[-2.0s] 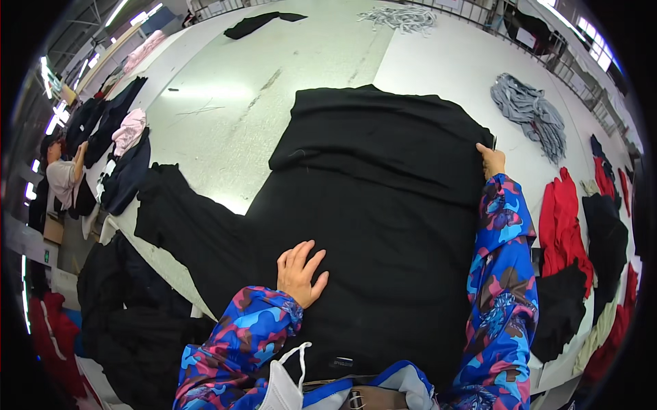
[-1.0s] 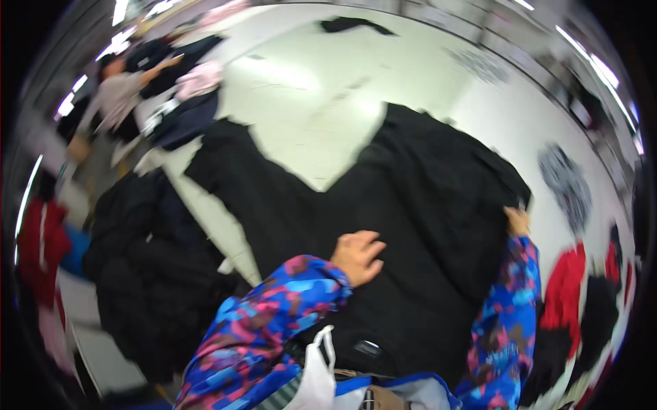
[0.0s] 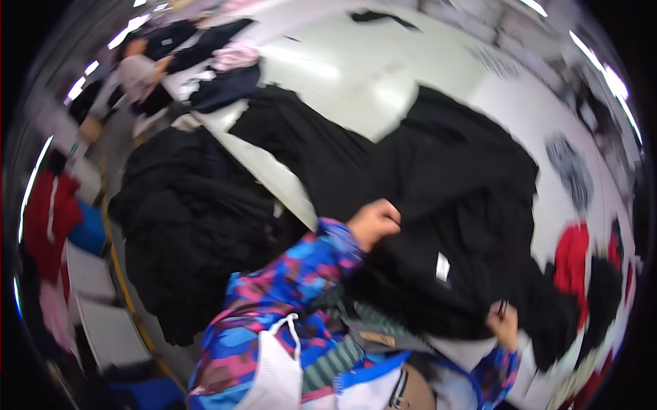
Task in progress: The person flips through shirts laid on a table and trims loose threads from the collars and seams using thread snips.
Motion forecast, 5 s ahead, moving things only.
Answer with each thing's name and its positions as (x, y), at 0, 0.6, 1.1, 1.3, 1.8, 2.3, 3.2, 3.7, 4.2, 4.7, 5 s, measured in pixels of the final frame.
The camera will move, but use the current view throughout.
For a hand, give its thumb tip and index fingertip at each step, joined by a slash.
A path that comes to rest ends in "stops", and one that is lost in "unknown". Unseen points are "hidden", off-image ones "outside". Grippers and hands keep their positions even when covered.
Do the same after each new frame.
black long-sleeved shirt: (431, 210) (445, 217) (439, 209) (436, 210) (433, 213) (434, 211) (419, 209) (419, 211) (419, 211) (419, 205) (416, 197)
thread snips: (502, 310) (502, 267) (499, 281) (493, 294) (488, 302) (489, 301) (388, 280) (387, 282) (395, 263) (376, 211) (370, 208)
left hand: (392, 232)/(395, 225) (440, 258)/(448, 236) (384, 221)/(384, 218) (365, 227)/(366, 224) (371, 230)/(371, 224) (359, 235)/(359, 234) (347, 256)/(347, 254) (340, 257)/(338, 258) (342, 251)/(342, 250) (342, 239)/(342, 240) (340, 238)/(339, 240)
right hand: (488, 316)/(491, 314) (489, 266)/(490, 267) (487, 278)/(488, 279) (479, 291)/(481, 291) (474, 299)/(477, 299) (476, 297)/(479, 298) (382, 278)/(386, 274) (381, 281)/(385, 276) (382, 263)/(389, 254) (368, 222)/(374, 216) (364, 221)/(371, 218)

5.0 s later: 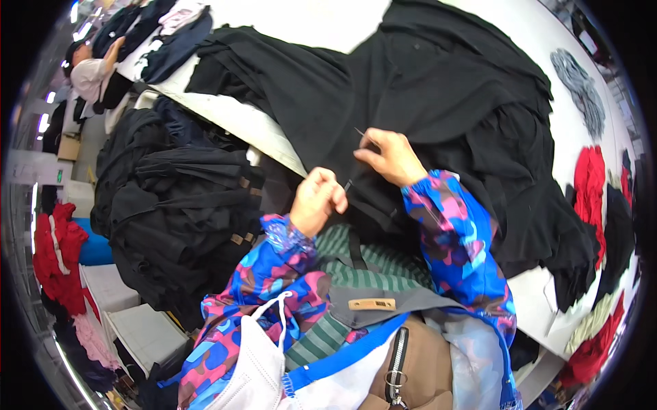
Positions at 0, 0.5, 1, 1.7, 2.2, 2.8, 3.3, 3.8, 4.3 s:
black long-sleeved shirt: (421, 121) (409, 107) (416, 123) (434, 127) (428, 130) stops
thread snips: (366, 138) (393, 151) (400, 201) (406, 189) (400, 187) (398, 185) (400, 184) (394, 185) (435, 177)
left hand: (334, 180)/(333, 183) (369, 180)/(365, 185) (368, 175)/(366, 175) (376, 183)/(379, 182) (365, 175)/(359, 177) (366, 179)/(370, 173) stops
right hand: (361, 156)/(369, 150) (372, 160)/(382, 149) (391, 199)/(395, 197) (407, 202)/(411, 178) (398, 199)/(404, 176) (400, 196)/(406, 173) (402, 195)/(408, 172) (398, 198)/(403, 173) (420, 183)/(424, 165)

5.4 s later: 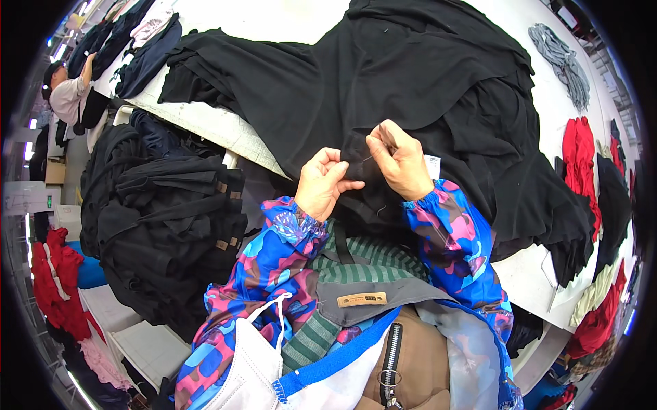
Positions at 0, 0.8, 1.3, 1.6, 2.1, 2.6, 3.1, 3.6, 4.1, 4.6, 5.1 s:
black long-sleeved shirt: (395, 111) (393, 112) (395, 113) (395, 113) (395, 110) (386, 107) (389, 109) (391, 120) (391, 121) (396, 126) (396, 127)
thread snips: (387, 138) (389, 168) (380, 181) (374, 185) (381, 176) (358, 162) (347, 165) (418, 197) (408, 203) (409, 198) (403, 201)
left hand: (345, 161)/(346, 156) (335, 163)/(338, 162) (330, 153)/(329, 155) (342, 159)/(342, 160) (334, 160)/(331, 151) (319, 172)/(319, 173) (322, 174)/(321, 175) (336, 157)/(327, 144) (316, 145)/(310, 147) (372, 212)/(368, 206) (367, 209)/(369, 209)
right hand: (370, 140)/(378, 145) (362, 167)/(369, 153) (367, 184)/(372, 177) (362, 188)/(368, 182) (365, 183)/(370, 178) (367, 174)/(364, 152) (359, 174)/(360, 161) (397, 202)/(400, 192) (390, 208)/(395, 205) (388, 204)/(391, 205) (383, 209)/(387, 208)

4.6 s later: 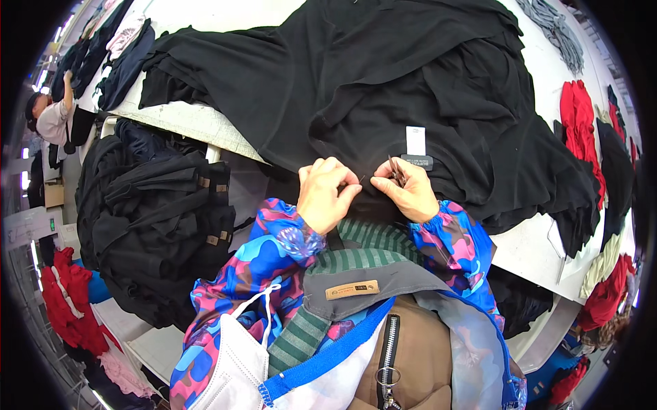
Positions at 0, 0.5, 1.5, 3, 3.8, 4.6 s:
thread snips: (396, 172) (390, 175) (387, 178) (377, 178) (349, 142) (357, 133)
left hand: (357, 190)/(352, 185) (350, 188)/(352, 187) (347, 184)/(345, 180) (313, 138)/(311, 137) (318, 137)/(315, 131) (322, 136)/(320, 130)
right hand: (373, 181)/(378, 181) (369, 186)/(374, 185) (366, 188)/(371, 184) (367, 180)/(362, 168) (363, 154)/(353, 126) (357, 150)/(355, 122)

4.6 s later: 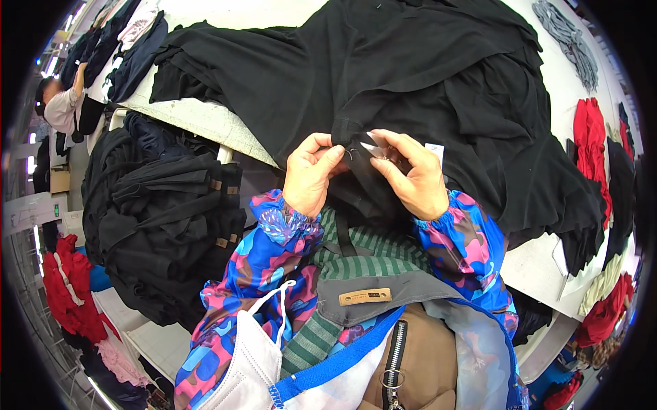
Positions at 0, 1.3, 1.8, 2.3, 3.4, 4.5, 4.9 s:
thread snips: (377, 148) (390, 186) (398, 176) (381, 170) (373, 159) stops
left hand: (340, 148)/(339, 141) (319, 144)/(321, 137) (327, 147)/(330, 144) (341, 162)/(342, 151) (343, 160)/(342, 155) stops
right hand: (376, 165)/(376, 136) (369, 190)/(374, 185) (367, 183)/(369, 173) (359, 178)/(363, 162) (383, 172)/(378, 144) stops

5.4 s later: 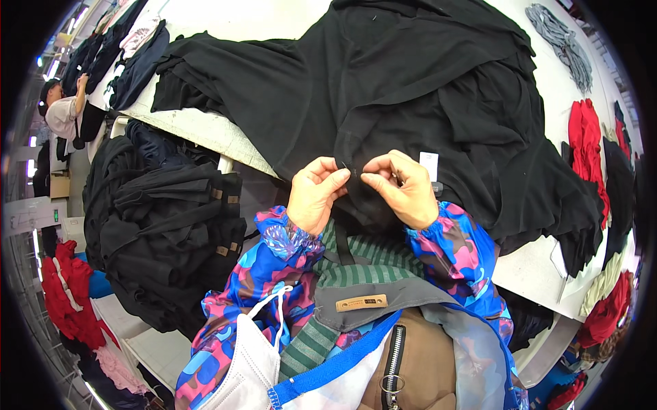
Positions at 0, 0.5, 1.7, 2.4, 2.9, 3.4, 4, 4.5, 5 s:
thread snips: (395, 176) (408, 161) (401, 171) (396, 176) (381, 169) (394, 166) stops
left hand: (345, 170)/(343, 165) (343, 171)/(341, 166) (344, 171)/(341, 165) (343, 169)/(338, 162) (341, 173)/(327, 153) (342, 173)/(344, 165) stops
right hand: (368, 178)/(370, 168) (380, 159)/(381, 161) (370, 181)/(375, 172) (367, 177)/(369, 182) (353, 169)/(358, 168) (366, 164)/(368, 169) (360, 160)/(362, 164) (364, 165)/(366, 169) (363, 168)/(366, 173)

